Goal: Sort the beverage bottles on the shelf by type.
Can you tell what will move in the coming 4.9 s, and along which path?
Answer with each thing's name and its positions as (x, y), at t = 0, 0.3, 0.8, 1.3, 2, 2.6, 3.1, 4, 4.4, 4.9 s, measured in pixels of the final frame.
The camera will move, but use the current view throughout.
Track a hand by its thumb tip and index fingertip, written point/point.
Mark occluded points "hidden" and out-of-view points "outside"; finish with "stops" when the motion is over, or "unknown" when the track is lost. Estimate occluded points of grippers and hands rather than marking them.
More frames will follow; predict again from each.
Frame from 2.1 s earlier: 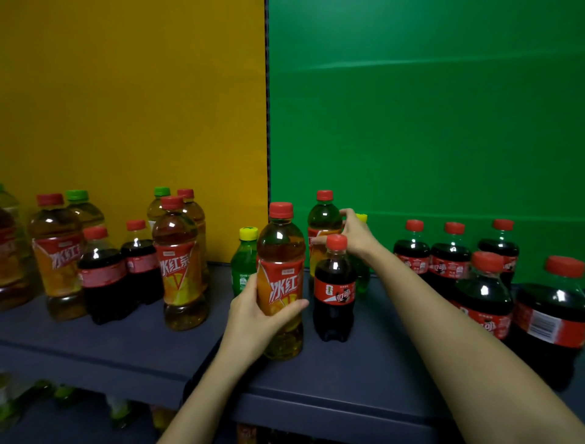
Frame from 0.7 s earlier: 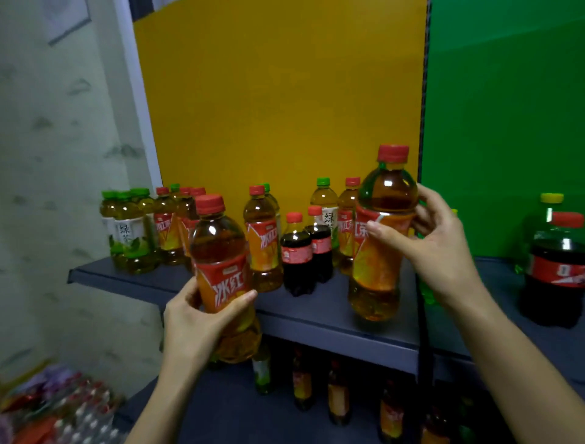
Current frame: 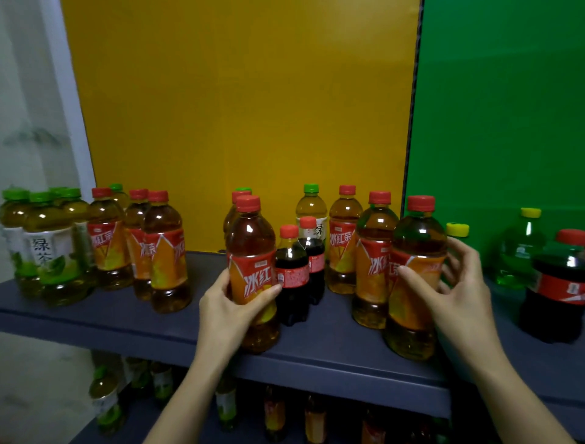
small cola bottle: (292, 275) (292, 275) (292, 275) (292, 267) (291, 288) (279, 302) (498, 322) (571, 304) (572, 309) (572, 309)
small cola bottle: (313, 260) (313, 260) (313, 260) (312, 253) (285, 252) (353, 316) outside outside outside outside
yellow-capped green Sprite bottle: (454, 256) (454, 256) (454, 256) (454, 256) (454, 256) (454, 256) (454, 256) (454, 256) (454, 256) (457, 268)
left hand: (282, 293)/(262, 268) (279, 286)/(238, 250) (267, 273)/(220, 241) (309, 288)/(267, 247) (304, 311)/(274, 269) (291, 346)/(266, 284) (536, 389)/(481, 303) outside/(559, 289) (554, 287)/(491, 250) (479, 271)/(428, 240)
right hand: (401, 273)/(435, 232) (396, 264)/(433, 226) (336, 268)/(335, 246) (302, 272)/(313, 251) (289, 277)/(286, 272) (326, 341)/(353, 295) outside outside outside (552, 223)/(555, 214)

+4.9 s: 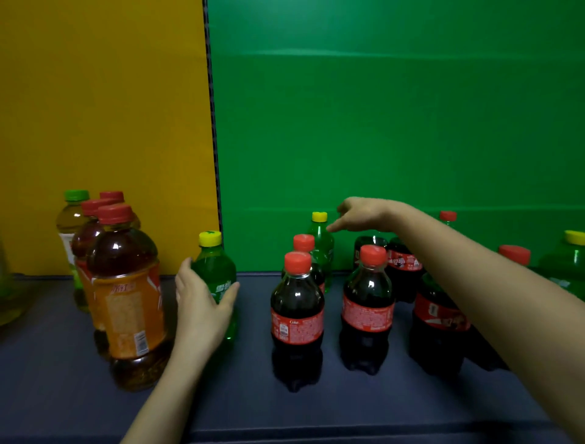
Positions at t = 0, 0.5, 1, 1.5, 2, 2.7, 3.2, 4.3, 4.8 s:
yellow-capped green Sprite bottle: (215, 284) (232, 281) (216, 226) (319, 147) outside outside outside hidden hidden
yellow-capped green Sprite bottle: (321, 247) (319, 251) (327, 187) (532, 124) outside outside outside hidden hidden
left hand: (237, 285)/(190, 254) (253, 285)/(221, 254) (245, 236)/(199, 197) (369, 166)/(309, 115) outside outside/(581, 279) outside unknown
right hand: (325, 227)/(341, 217) (309, 256)/(316, 240) (309, 182)/(331, 163) (504, 106)/(545, 60) outside outside outside unknown

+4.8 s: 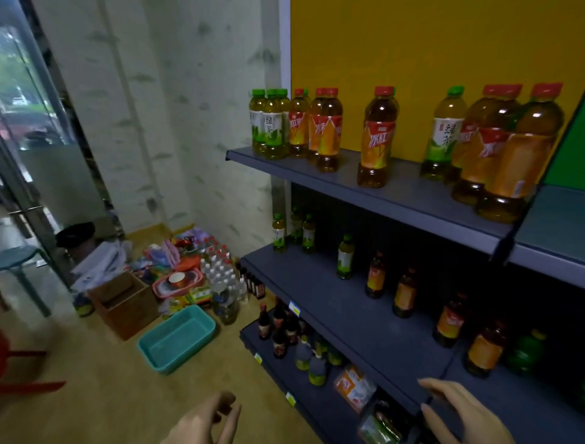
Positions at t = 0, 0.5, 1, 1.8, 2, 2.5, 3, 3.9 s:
red-capped iced tea bottle: (299, 124) (299, 124) (299, 124) (299, 124) (299, 124) (297, 120) (319, 119) (322, 110)
left hand: (251, 396)/(245, 403) (222, 253)/(220, 250) (218, 212)/(216, 205) (256, 138)/(257, 135) (277, 137)/(279, 125) (306, 133)/(288, 116) (312, 125)/(313, 117) (379, 75)/(383, 71)
right hand: (411, 434)/(408, 396) (312, 245)/(311, 236) (280, 205)/(281, 201) (280, 139)/(284, 133) (295, 132)/(300, 125) (313, 141)/(338, 123) (318, 140)/(343, 126) (398, 53)/(408, 46)

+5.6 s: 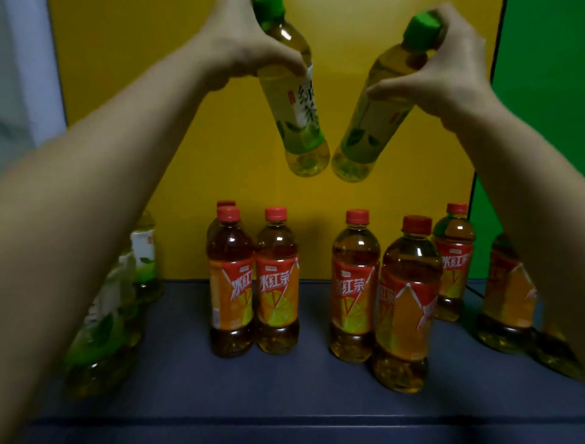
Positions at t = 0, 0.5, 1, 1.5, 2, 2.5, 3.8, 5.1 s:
green tea bottle: hidden hidden hidden outside outside (12, 301) (134, 284) (102, 276)
green tea bottle: hidden hidden hidden (124, 303) (137, 297) (118, 293) (191, 277) (191, 277)
green tea bottle: outside outside outside outside outside (14, 269) (125, 264) (38, 271)

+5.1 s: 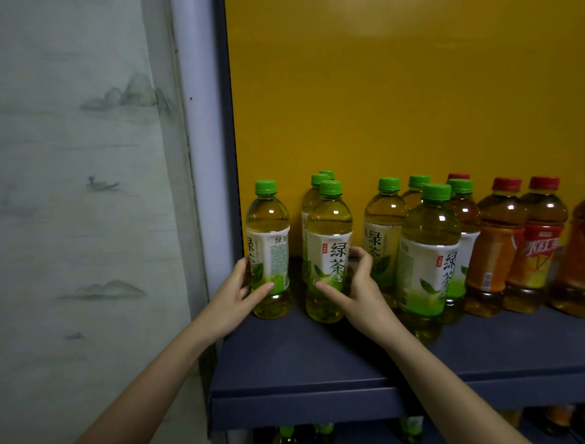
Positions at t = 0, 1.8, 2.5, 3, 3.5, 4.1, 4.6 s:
green tea bottle: (327, 252) (311, 233) stops
green tea bottle: (268, 250) (274, 230) stops
green tea bottle: (311, 224) (311, 224) (310, 215) (310, 208) (315, 213) (342, 230) (352, 234)
green tea bottle: (326, 201) (326, 201) (326, 201) (260, 218) (217, 229) (215, 235) (238, 247)
left hand: (273, 285)/(269, 251) (275, 190)/(278, 196) unknown
right hand: (316, 282)/(341, 244) (324, 225)/(324, 217) unknown

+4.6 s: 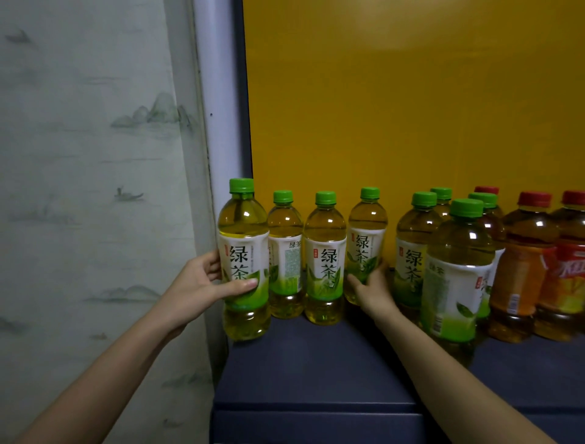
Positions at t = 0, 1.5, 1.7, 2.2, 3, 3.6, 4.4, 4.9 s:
green tea bottle: (416, 258) (416, 258) (416, 258) (416, 258) (416, 258) (416, 258) (377, 255) (362, 251)
green tea bottle: (457, 282) (457, 282) (457, 282) (457, 282) (457, 282) (456, 285) (448, 279) (406, 264)
green tea bottle: (366, 247) (358, 277) (342, 278) (333, 278) (339, 267) stops
green tea bottle: (244, 260) (276, 273) (279, 273) (283, 273) (290, 265) stops
left hand: (256, 290)/(250, 254) (289, 308)/(276, 275) (291, 307)/(277, 277) (291, 312)/(250, 250) (314, 309)/(292, 257) (389, 314)/(389, 277) (402, 289)/(379, 268) (383, 286)/(361, 257)
right hand: (344, 273)/(376, 253) (340, 322)/(365, 279) (326, 327)/(348, 284) (307, 325)/(335, 267) (320, 306)/(337, 264) (443, 327)/(467, 285) (443, 310)/(459, 280) (407, 294)/(414, 262)

